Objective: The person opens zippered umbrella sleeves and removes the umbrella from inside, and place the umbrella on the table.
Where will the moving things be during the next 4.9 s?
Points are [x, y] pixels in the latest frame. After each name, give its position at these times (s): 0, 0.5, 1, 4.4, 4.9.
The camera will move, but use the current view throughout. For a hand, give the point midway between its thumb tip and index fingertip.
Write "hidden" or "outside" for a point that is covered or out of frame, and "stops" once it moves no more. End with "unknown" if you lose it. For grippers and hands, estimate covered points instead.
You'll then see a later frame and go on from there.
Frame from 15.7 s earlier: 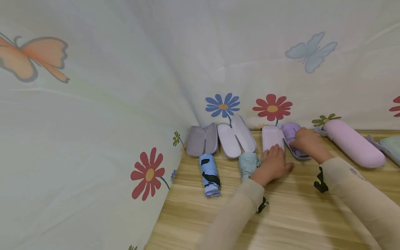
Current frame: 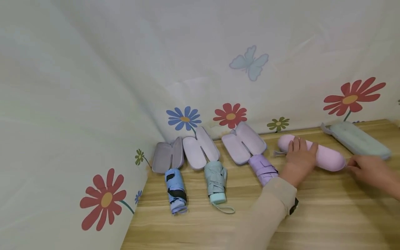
pink zippered umbrella case: [312, 153] [313, 152] [316, 151] [299, 144] [294, 142]
left hand: [309, 152] [308, 149] [310, 147] [300, 161] [296, 150]

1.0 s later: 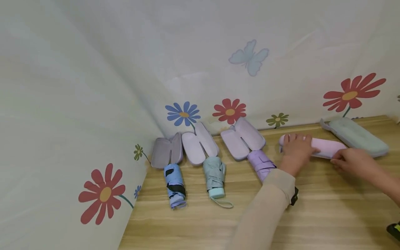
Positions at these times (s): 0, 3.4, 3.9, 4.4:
pink zippered umbrella case: [314, 147] [297, 141] [293, 138] [291, 138]
left hand: [308, 144] [299, 157] [295, 146] [296, 146]
right hand: [324, 161] [318, 142] unknown

